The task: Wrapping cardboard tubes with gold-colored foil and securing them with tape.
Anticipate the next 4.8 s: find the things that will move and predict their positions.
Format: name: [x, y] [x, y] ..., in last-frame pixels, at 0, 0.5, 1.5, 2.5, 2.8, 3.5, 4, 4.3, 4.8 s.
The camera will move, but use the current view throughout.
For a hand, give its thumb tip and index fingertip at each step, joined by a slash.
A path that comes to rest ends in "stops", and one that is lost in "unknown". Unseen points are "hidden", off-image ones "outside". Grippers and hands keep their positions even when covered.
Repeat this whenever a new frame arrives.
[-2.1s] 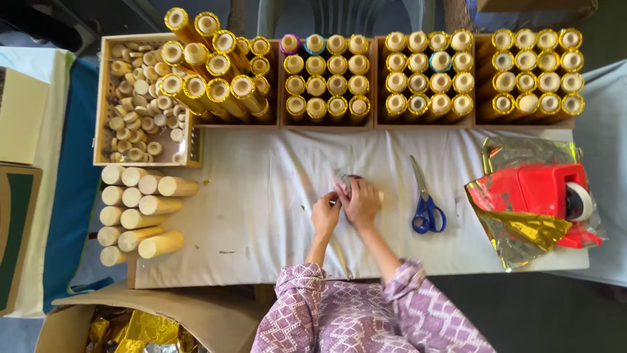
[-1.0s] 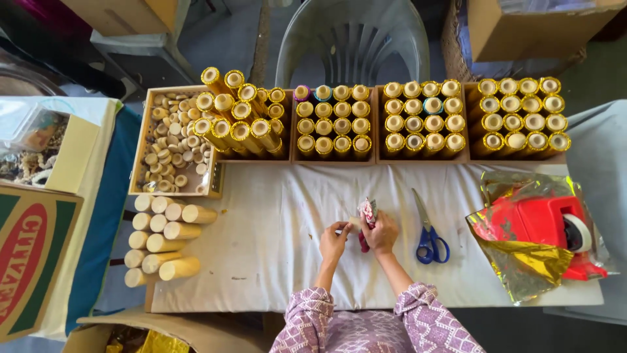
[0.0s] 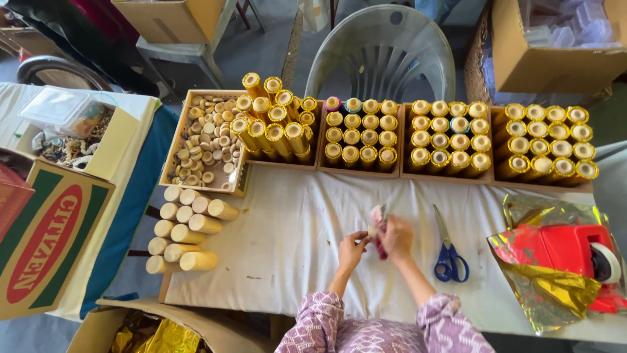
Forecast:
plain cardboard tube: [376, 232] [379, 234] [379, 236] [386, 242] [385, 243] [381, 243] [384, 234] [393, 227] [386, 235]
pink patterned cloth: [379, 226] [388, 229] [387, 223] [372, 227] [386, 239] [382, 241] [412, 229] [407, 223] [390, 230]
left hand: [370, 237]/[368, 233] [368, 238]/[366, 234] [369, 238]/[366, 235] [366, 241]/[365, 236] [369, 238]/[366, 234] [368, 238]/[370, 239] [376, 235]/[375, 230] [393, 237]/[394, 232] [394, 251]/[389, 231]
right hand: [374, 223]/[384, 221] [380, 223]/[392, 221] [382, 214]/[392, 213] [369, 236]/[378, 225] [393, 252]/[392, 231] [380, 242]/[390, 229] [417, 218]/[419, 214] [419, 216]/[412, 212] [378, 232]/[394, 218]

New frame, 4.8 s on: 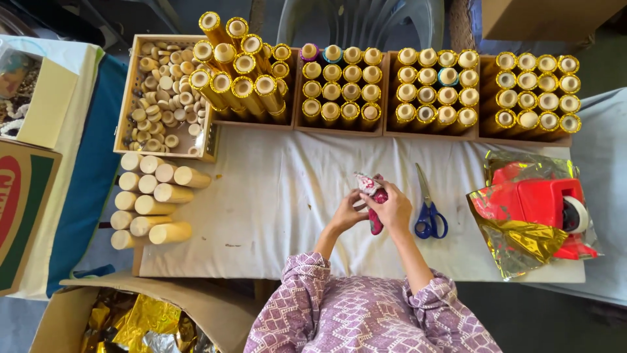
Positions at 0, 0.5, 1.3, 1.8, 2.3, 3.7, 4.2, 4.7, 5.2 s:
plain cardboard tube: [367, 199] [380, 210] [357, 204] [371, 207] [373, 208] [370, 206] [371, 206] [377, 206] [359, 198]
pink patterned cloth: [372, 195] [392, 192] [356, 201] [382, 193] [383, 199] [378, 193] [378, 197] [396, 188] [404, 200]
left hand: [375, 215]/[371, 195] [383, 216]/[378, 196] [356, 214]/[353, 200] [365, 218]/[360, 197] [364, 219]/[360, 197] [364, 218]/[359, 196] [363, 218]/[358, 196] [365, 217]/[358, 194] [367, 206]/[354, 181]
right hand: [360, 198]/[376, 183] [385, 187]/[397, 183] [349, 210]/[362, 189] [375, 182]/[384, 186] [378, 195]/[388, 195] [378, 184]/[386, 195] [370, 199]/[380, 196] [400, 171]/[404, 184] [415, 191]/[408, 194]

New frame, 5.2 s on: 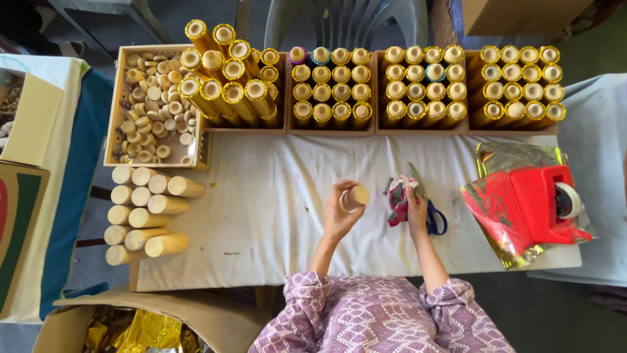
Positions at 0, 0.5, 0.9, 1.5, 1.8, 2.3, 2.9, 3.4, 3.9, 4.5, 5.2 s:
plain cardboard tube: [355, 198] [358, 204] [359, 206] [359, 205] [362, 208] [364, 206] [364, 207] [366, 208] [367, 197] [371, 200] [360, 206]
pink patterned cloth: [399, 198] [403, 194] [355, 198] [364, 191] [366, 200] [378, 195] [372, 201] [384, 192] [376, 186] [392, 187] [367, 192]
left hand: [364, 206]/[349, 182] [338, 203]/[328, 197] [353, 208]/[351, 206] [354, 209]/[350, 207] [352, 208]/[349, 206] [352, 208]/[348, 206] [354, 210]/[350, 207] [351, 206]/[348, 204] [366, 201]/[369, 187] [363, 218]/[353, 200] [359, 216]/[352, 199]
right hand: [409, 188]/[402, 192] [412, 187]/[406, 185] [351, 204]/[360, 191] [357, 175]/[365, 183] [366, 206]/[372, 196] [374, 186]/[385, 195] [367, 197]/[377, 198] [394, 174]/[389, 181] [375, 188]/[374, 180] [386, 187]/[395, 181] [361, 189]/[370, 185]

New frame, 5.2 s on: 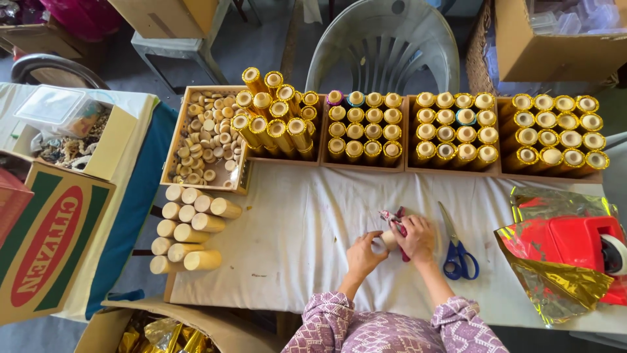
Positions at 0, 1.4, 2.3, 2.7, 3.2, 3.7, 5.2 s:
pink patterned cloth: [397, 227] [406, 226] [408, 230] [381, 229] [408, 222] [421, 233] [414, 232]
right hand: [391, 224]/[400, 221] [403, 214]/[412, 221] [405, 224]/[416, 231] [377, 234]/[387, 225] [412, 209]/[418, 220] [435, 218]/[428, 219] [415, 221]/[422, 230]

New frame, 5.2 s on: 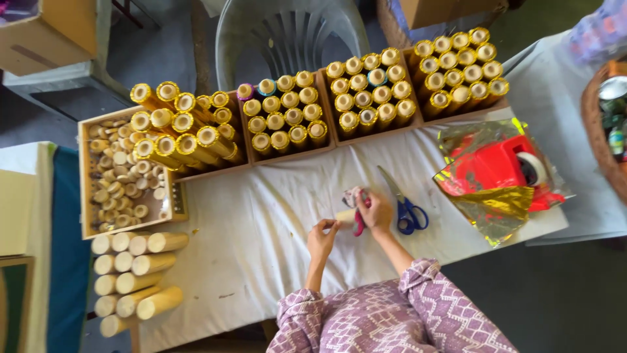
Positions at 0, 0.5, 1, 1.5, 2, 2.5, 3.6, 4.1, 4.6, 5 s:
plain cardboard tube: [348, 218] [348, 218] [342, 220] [348, 221] [328, 212] [343, 219] [333, 219] [342, 214] [335, 219] [340, 218]
pink patterned cloth: [358, 205] [334, 215] [346, 209] [353, 198] [337, 206] [359, 196] [340, 198] [329, 214] [340, 200] [355, 191]
left hand: [338, 223]/[334, 223] [335, 224]/[333, 220] [338, 222]/[334, 222] [337, 222]/[333, 222] [344, 222]/[321, 202] [346, 231]/[330, 213] [331, 234]/[321, 213] stops
right hand: [355, 194]/[364, 201] [336, 218]/[343, 209] [341, 202]/[351, 199] [359, 182]/[361, 190] [330, 218]/[337, 194] [356, 197]/[362, 187] [334, 185]/[346, 191] [322, 225]/[330, 207] [337, 188]/[346, 191] [360, 172]/[362, 186]

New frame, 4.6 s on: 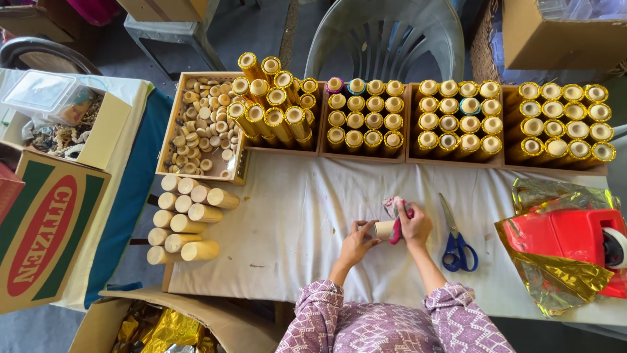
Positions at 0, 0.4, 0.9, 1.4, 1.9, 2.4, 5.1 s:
plain cardboard tube: [387, 230] [393, 232] [388, 225] [412, 232] [389, 228] [397, 230] [428, 246]
pink patterned cloth: [398, 214] [412, 210] [417, 221] [440, 227] [402, 224] [404, 216] hidden
left hand: [381, 242]/[377, 221] [381, 243]/[377, 223] [392, 236]/[385, 211] [397, 241]/[398, 222] [390, 236]/[383, 232] [397, 238]/[389, 236] unknown
right hand: [399, 201]/[406, 207] [425, 193]/[420, 208] [433, 209]/[427, 209] [459, 221]/[440, 214] [394, 223]/[401, 215] [400, 198]/[407, 206] [476, 291]/[474, 290]

